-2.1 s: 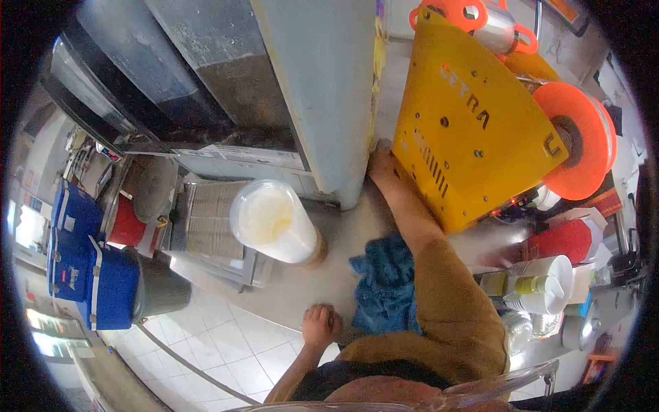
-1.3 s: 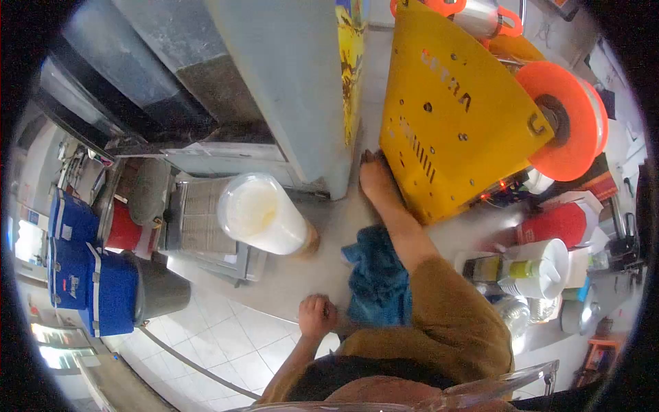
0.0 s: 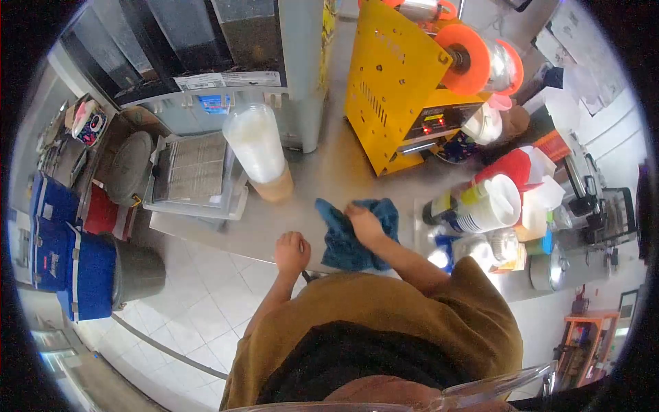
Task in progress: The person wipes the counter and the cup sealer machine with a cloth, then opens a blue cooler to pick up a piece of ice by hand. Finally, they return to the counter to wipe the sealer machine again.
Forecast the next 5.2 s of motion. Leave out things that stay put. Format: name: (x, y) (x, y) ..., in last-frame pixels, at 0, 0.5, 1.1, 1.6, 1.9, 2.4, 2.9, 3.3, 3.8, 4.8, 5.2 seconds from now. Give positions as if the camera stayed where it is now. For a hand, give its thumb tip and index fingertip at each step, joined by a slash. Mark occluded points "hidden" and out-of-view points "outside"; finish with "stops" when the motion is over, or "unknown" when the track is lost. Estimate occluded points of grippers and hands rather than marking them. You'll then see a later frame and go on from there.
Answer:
blue cloth: (352, 239) (352, 239) (352, 239) (367, 223) (354, 222) (339, 165) (332, 144) (340, 123) (341, 97) (336, 163) (332, 139)
left hand: (303, 240)/(300, 240) (304, 242)/(301, 241) (303, 242)/(300, 240) (337, 240)/(330, 227) (319, 255)/(317, 245) (297, 241)/(295, 237) stops
right hand: (352, 217)/(348, 210) (338, 161)/(337, 157) (338, 201)/(335, 192) (396, 212)/(401, 203) (342, 229)/(349, 210) (333, 148)/(335, 135) (332, 121)/(334, 109) (329, 120)/(333, 109) (326, 107)/(329, 98) (329, 152)/(330, 137) (330, 120)/(330, 113)

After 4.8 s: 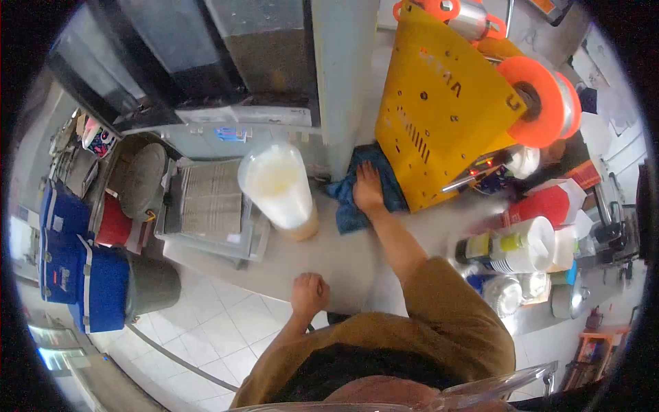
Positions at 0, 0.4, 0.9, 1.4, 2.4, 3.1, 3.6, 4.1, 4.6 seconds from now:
blue cloth: (362, 187) (359, 156) (357, 138) (359, 112) (362, 139) (376, 226) (290, 273) (356, 284) (381, 278)
left hand: (322, 284)/(320, 281) (325, 285)/(322, 279) (325, 284)/(322, 279) (324, 283)/(320, 277) (324, 282)/(321, 278) (311, 308)/(309, 308) (295, 365)/(294, 364) (297, 355)/(296, 355) (421, 233)/(410, 203)
right hand: (358, 182)/(360, 165) (358, 143)/(358, 135) (353, 128)/(353, 121) (355, 119)/(357, 119) (357, 148)/(356, 140) (367, 225)/(376, 202) (280, 308)/(274, 296) (380, 310)/(365, 295) (452, 207)/(462, 200)

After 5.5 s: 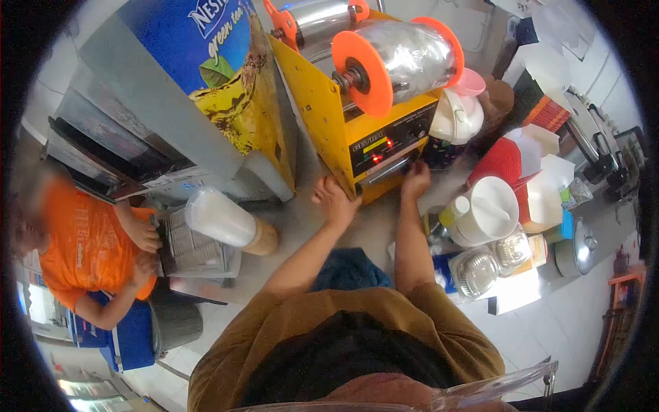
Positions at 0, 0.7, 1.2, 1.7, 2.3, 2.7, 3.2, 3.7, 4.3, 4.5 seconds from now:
blue cloth: (350, 271) (350, 271) (350, 271) (350, 271) (343, 282) (343, 282) (341, 272) stops
yellow cup sealer machine: (366, 108) (327, 124) (315, 123) (318, 129) (316, 116) stops
left hand: (359, 198)/(330, 177) (311, 204)/(301, 199) (303, 199)/(299, 203) (300, 195)/(293, 195) (325, 287)/(320, 271) (325, 287)/(320, 270) (327, 290)/(321, 270) (325, 291)/(319, 273) (326, 287)/(320, 271) (327, 286)/(322, 269)
right hand: (414, 167)/(417, 161) (388, 195)/(389, 195) (382, 201)/(381, 199) (377, 199)/(377, 193) (391, 243)/(389, 229) (386, 223)/(386, 210) (378, 138)/(376, 135) (374, 147)/(371, 143) (374, 161)/(371, 156) (375, 173)/(373, 167)

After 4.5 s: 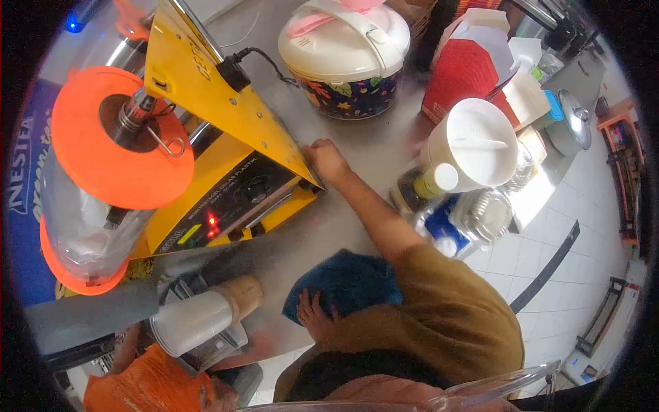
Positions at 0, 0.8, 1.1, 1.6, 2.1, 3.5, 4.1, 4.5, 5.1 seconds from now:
right hand: (311, 155)/(305, 149) (291, 134)/(287, 130) (298, 143)/(292, 139) (298, 143)/(292, 141) (291, 139)/(289, 136) (274, 112)/(277, 112) (270, 108)/(270, 106) (270, 108)/(269, 107) (269, 99)/(276, 101)

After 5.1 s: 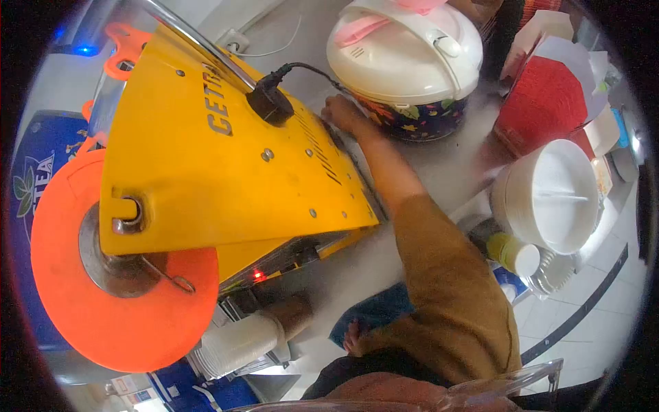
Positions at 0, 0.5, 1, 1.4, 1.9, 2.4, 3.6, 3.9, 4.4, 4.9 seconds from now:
blue cloth: (374, 311) (374, 311) (374, 311) (374, 311) (395, 324) (416, 337) (378, 162) (349, 126) (326, 108) (375, 157)
left hand: (367, 328)/(366, 325) (372, 333)/(366, 324) (372, 326)/(363, 317) (376, 329)/(365, 317) (376, 337)/(367, 328) (403, 347)/(402, 340) (360, 336)/(348, 330) (359, 338)/(346, 331) (356, 332)/(343, 326) (360, 335)/(347, 331)
right hand: (324, 113)/(331, 115) (337, 119)/(339, 120) (327, 109)/(328, 109) (342, 123)/(345, 121) (401, 253)/(401, 250) (377, 323)/(377, 309) (367, 160)/(350, 156) (349, 128)/(333, 124) (326, 105)/(313, 101) (369, 152)/(358, 147)

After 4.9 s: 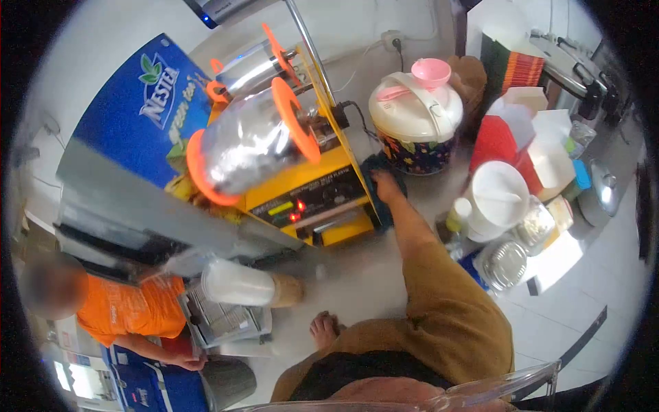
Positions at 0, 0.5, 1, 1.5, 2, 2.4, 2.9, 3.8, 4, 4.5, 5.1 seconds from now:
blue cloth: (381, 183) (387, 249) (367, 281) (372, 310) (372, 310) (372, 310) (381, 309) (374, 310) (368, 313) (374, 309) (368, 313)
cup sealer's sliding metal tray: (338, 219) (338, 219) (338, 219) (338, 219) (339, 220) (344, 260) stops
small clear plastic scrap: (320, 272) (320, 272) (320, 272) (320, 272) (320, 272) (320, 272) (332, 282) (354, 301) (352, 301) hidden hidden
left hand: (339, 322)/(329, 314) (339, 328)/(331, 321) (332, 370)/(326, 366) (350, 403)/(349, 403) (347, 403)/(347, 403) (342, 398)/(342, 398) (330, 284)/(318, 267) (351, 306)/(343, 303) (352, 311)/(343, 308) (344, 310)/(336, 307) (313, 314)/(312, 317)
right hand: (378, 179)/(370, 174) (392, 245)/(389, 235) (372, 262)/(364, 251) (359, 271)/(358, 264) (346, 236)/(340, 234) (356, 304)/(356, 291) (396, 326)/(386, 320) (387, 322)/(378, 315) (377, 325)/(368, 318) (353, 313)/(349, 310) (324, 325)/(320, 324)

